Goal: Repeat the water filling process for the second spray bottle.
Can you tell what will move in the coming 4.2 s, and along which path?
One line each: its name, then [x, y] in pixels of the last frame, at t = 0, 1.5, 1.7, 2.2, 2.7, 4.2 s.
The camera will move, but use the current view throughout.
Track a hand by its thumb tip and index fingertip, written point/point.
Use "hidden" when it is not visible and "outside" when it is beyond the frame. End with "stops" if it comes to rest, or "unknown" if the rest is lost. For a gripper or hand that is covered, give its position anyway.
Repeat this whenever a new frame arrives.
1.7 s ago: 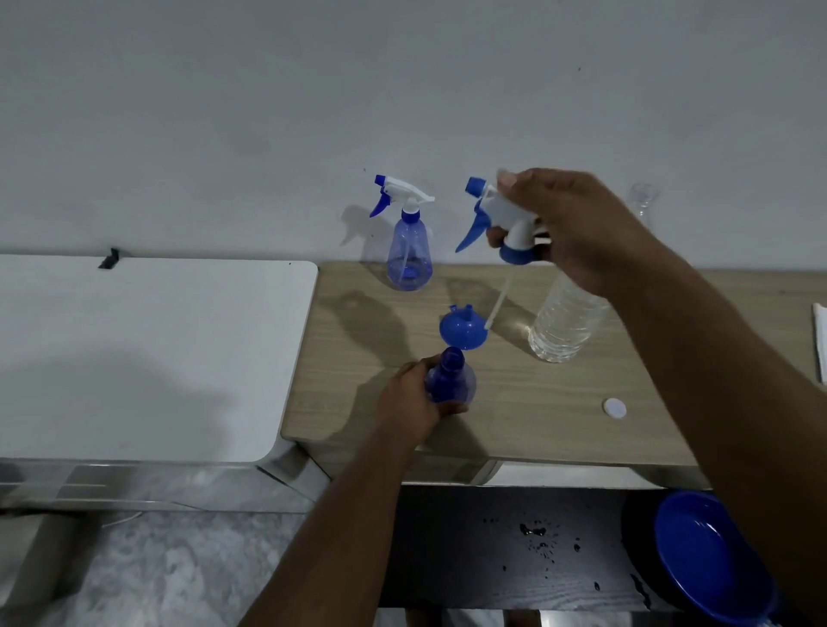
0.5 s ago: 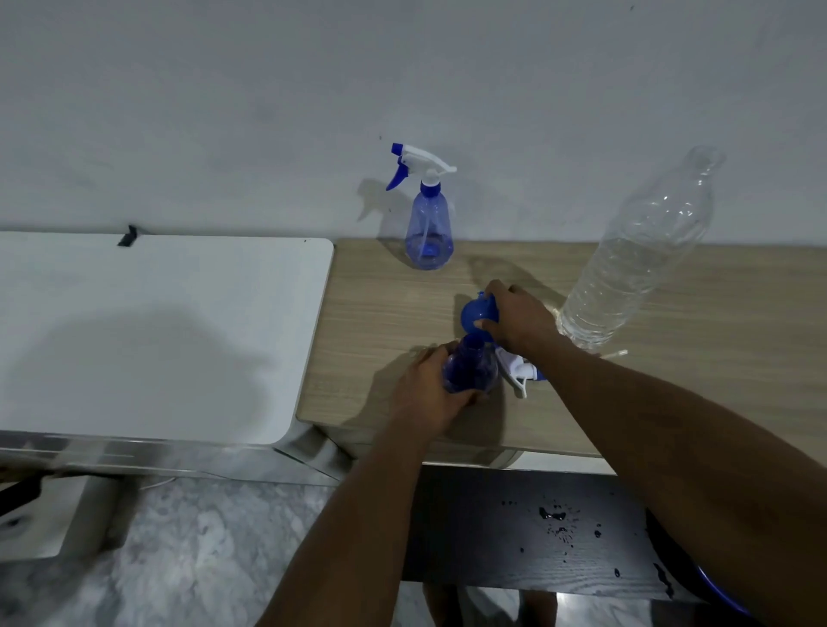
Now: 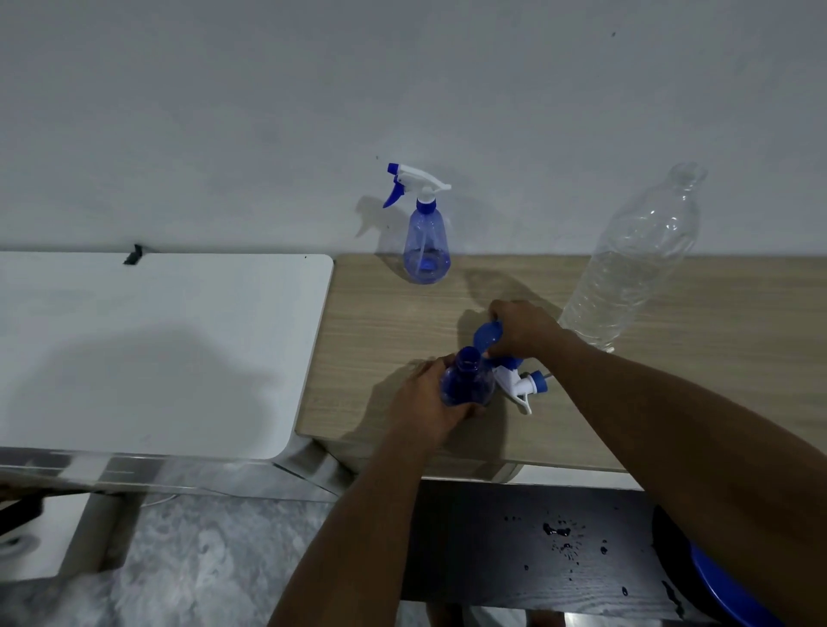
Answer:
large clear water bottle: [632, 262] [632, 262] [632, 262] [633, 258] [610, 305] [601, 322]
left hand: [477, 399]/[457, 365] [487, 409]/[465, 371] [487, 410]/[472, 374] [488, 410]/[473, 372] [490, 411]/[471, 371] [492, 410]/[472, 365]
right hand: [485, 358]/[496, 322] [537, 332]/[587, 293] [612, 277]/[694, 268] [578, 254]/[630, 226] [577, 330]/[570, 262] [602, 336]/[567, 272]

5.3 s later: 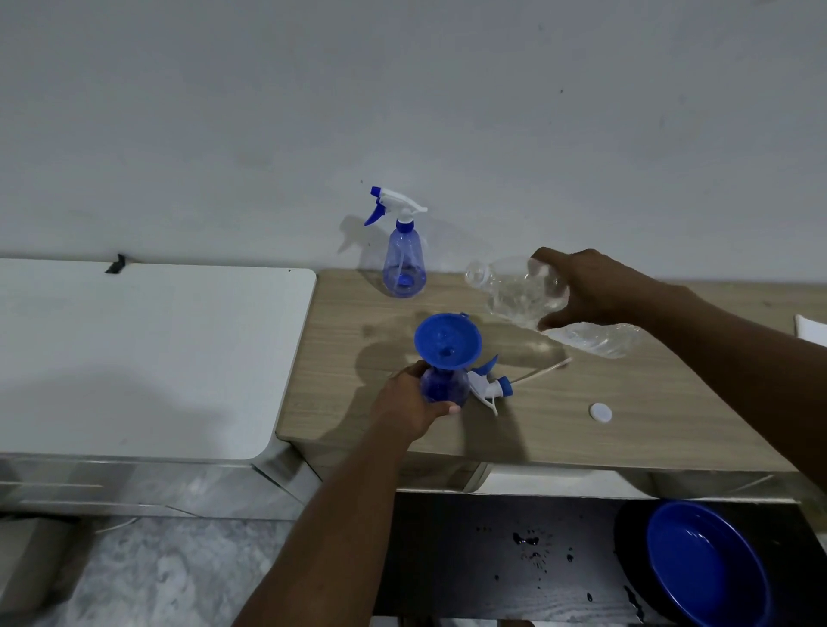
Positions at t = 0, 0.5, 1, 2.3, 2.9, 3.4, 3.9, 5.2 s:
blue plastic funnel: [448, 341] [448, 341] [448, 341] [446, 336] [445, 335] [447, 339] [458, 324] [443, 344]
large clear water bottle: [549, 303] [546, 276] [561, 282] [553, 277] stops
right hand: [538, 331]/[531, 273] [523, 294]/[556, 250] [534, 296]/[587, 261] [422, 368]/[445, 294] [421, 366]/[444, 293] [425, 370]/[446, 299] [443, 347]/[444, 305] [467, 406]/[478, 372]

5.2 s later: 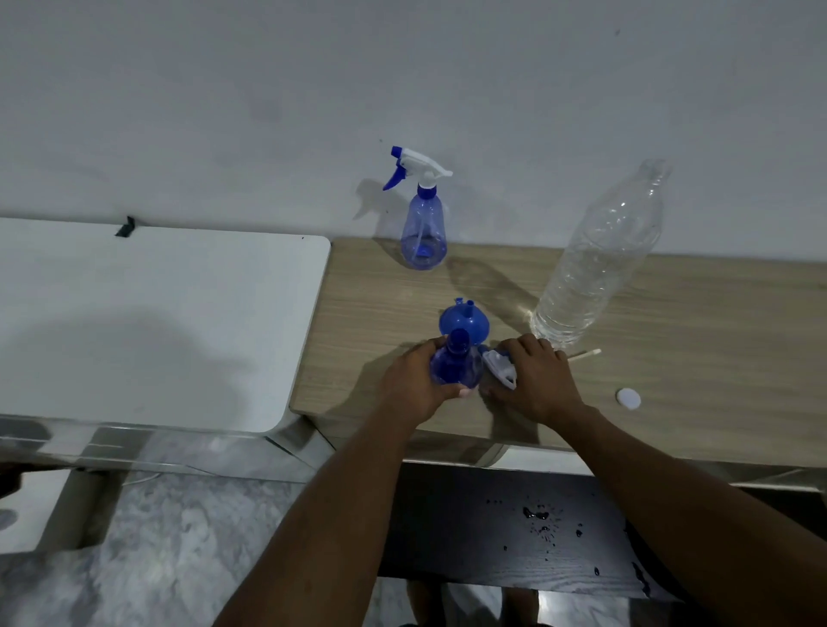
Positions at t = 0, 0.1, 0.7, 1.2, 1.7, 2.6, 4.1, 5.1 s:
white and blue spray head: [501, 368] [502, 365] [494, 210] [454, 314] [447, 312] [444, 317] [521, 355] [490, 311]
round blue spray bottle: [456, 363] [456, 363] [457, 365] [457, 365] [456, 366] [455, 368] [588, 427] [547, 386]
left hand: [472, 392]/[449, 345] [472, 392]/[450, 345] [470, 392]/[450, 343] [469, 390]/[451, 346] [470, 390]/[448, 344] [472, 390]/[449, 356] [389, 384]/[378, 362] [347, 352]/[361, 332]
right hand: [487, 386]/[500, 351] [494, 379]/[501, 351] [513, 202]/[503, 212] [460, 322]/[463, 301] [455, 335]/[440, 295] [439, 339]/[449, 305] [494, 360]/[501, 380] [471, 305]/[487, 316]

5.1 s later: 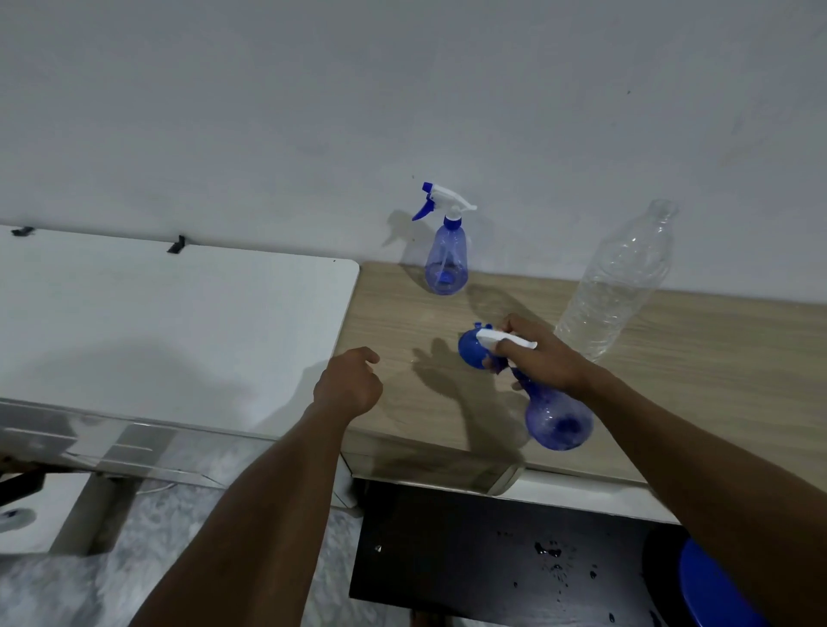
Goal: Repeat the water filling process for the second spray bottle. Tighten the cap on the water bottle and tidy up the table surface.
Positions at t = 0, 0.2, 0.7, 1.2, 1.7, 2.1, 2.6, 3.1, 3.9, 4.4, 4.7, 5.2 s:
white and blue spray head: [504, 341] [490, 312] [501, 211] [498, 239] [506, 241] stops
round blue spray bottle: [557, 416] [499, 387] [494, 287] stops
large clear water bottle: [618, 282] [618, 282] [618, 282] [618, 282] [618, 282] [618, 282] [623, 301] [642, 322] [641, 324] [638, 325] [639, 326] [648, 318]
white bottle cap: [635, 432] [635, 432] [635, 432] [635, 432] [633, 417] [631, 405] [666, 388] [759, 184] [710, 237] [706, 239] [705, 240] [693, 242]
left hand: [366, 376]/[380, 358] [370, 368]/[382, 352] [403, 303]/[412, 290] [424, 317]/[429, 299] [475, 330]/[479, 308] [595, 354]/[553, 298] [638, 327]/[583, 290] [658, 347]/[602, 311] [661, 350]/[603, 315] [653, 350]/[601, 314] [656, 354]/[604, 315] [541, 353]/[529, 307]
right hand: [486, 335]/[500, 346] [489, 313]/[501, 320] [500, 212]/[510, 217] [512, 248]/[509, 236] [526, 318]/[524, 310] [620, 417]/[616, 392] [658, 393]/[647, 389] [731, 171]/[715, 180] [665, 239]/[710, 237] [657, 232]/[722, 251] [652, 237]/[700, 245] [647, 246]/[671, 253]

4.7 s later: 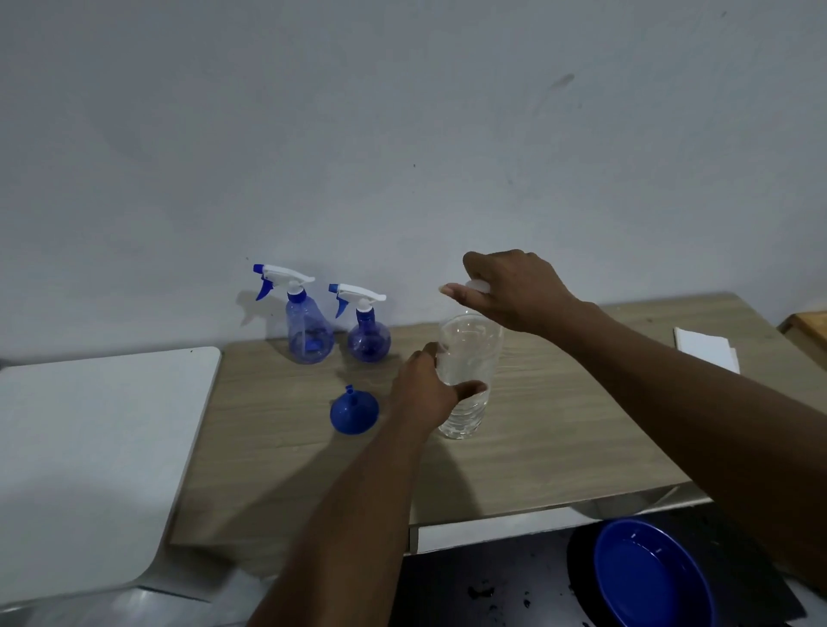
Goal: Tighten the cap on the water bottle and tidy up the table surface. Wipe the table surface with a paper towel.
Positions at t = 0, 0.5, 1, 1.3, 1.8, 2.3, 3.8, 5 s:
blue plastic funnel: [354, 410] [360, 417] [367, 425] [389, 418] [437, 354] [439, 332] stops
large clear water bottle: [468, 361] [463, 358] [461, 359] [468, 355] [504, 286] [500, 270] [495, 280] [495, 280]
white bottle cap: [477, 286] [473, 287] [476, 286] [484, 280] [520, 209] [514, 208] stops
white paper towel: [706, 348] [706, 348] [706, 348] [706, 348] [706, 348] [706, 348] [706, 348] [715, 368]
left hand: [488, 384]/[447, 352] [400, 400]/[384, 357] [350, 410]/[353, 403] [378, 403]/[378, 400] [430, 336]/[430, 336] [431, 317]/[432, 314] [629, 421]/[615, 403] [736, 384]/[727, 385]
right hand: [445, 285]/[488, 285] [446, 293]/[472, 294] [451, 289]/[461, 307] [460, 280]/[470, 303] [499, 204]/[514, 234] [495, 206]/[502, 224] [762, 441]/[769, 447] [768, 386]/[754, 392]

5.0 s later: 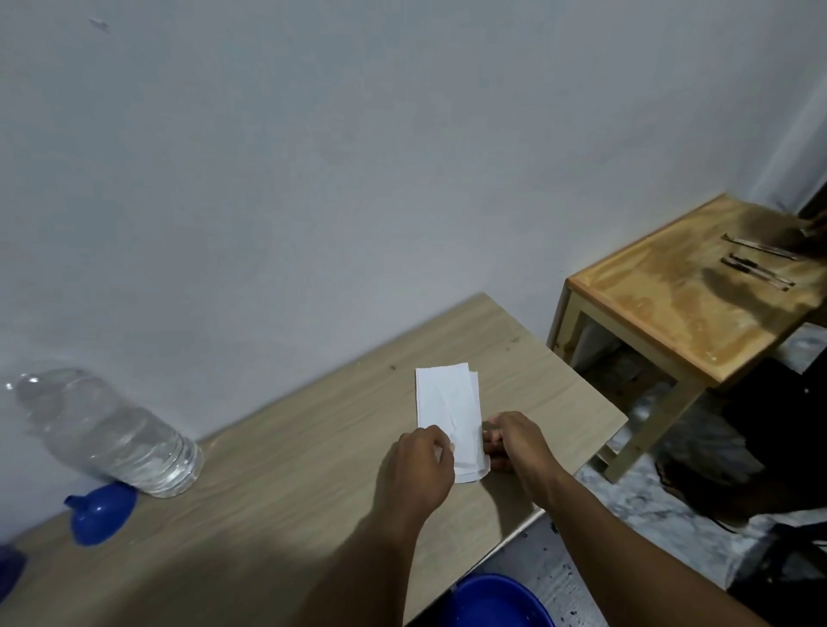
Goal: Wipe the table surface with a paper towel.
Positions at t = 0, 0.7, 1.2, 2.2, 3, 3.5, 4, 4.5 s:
white paper towel: [448, 416] [442, 417] [422, 418] [336, 448] [96, 612] outside outside outside
left hand: [453, 445]/[447, 449] [407, 440]/[412, 442] [387, 439]/[403, 429] [269, 442]/[280, 411] outside outside outside outside
right hand: [495, 426]/[485, 438] [470, 447]/[472, 431] [439, 443]/[454, 420] [438, 435]/[449, 422] [96, 607]/[96, 610] outside outside outside

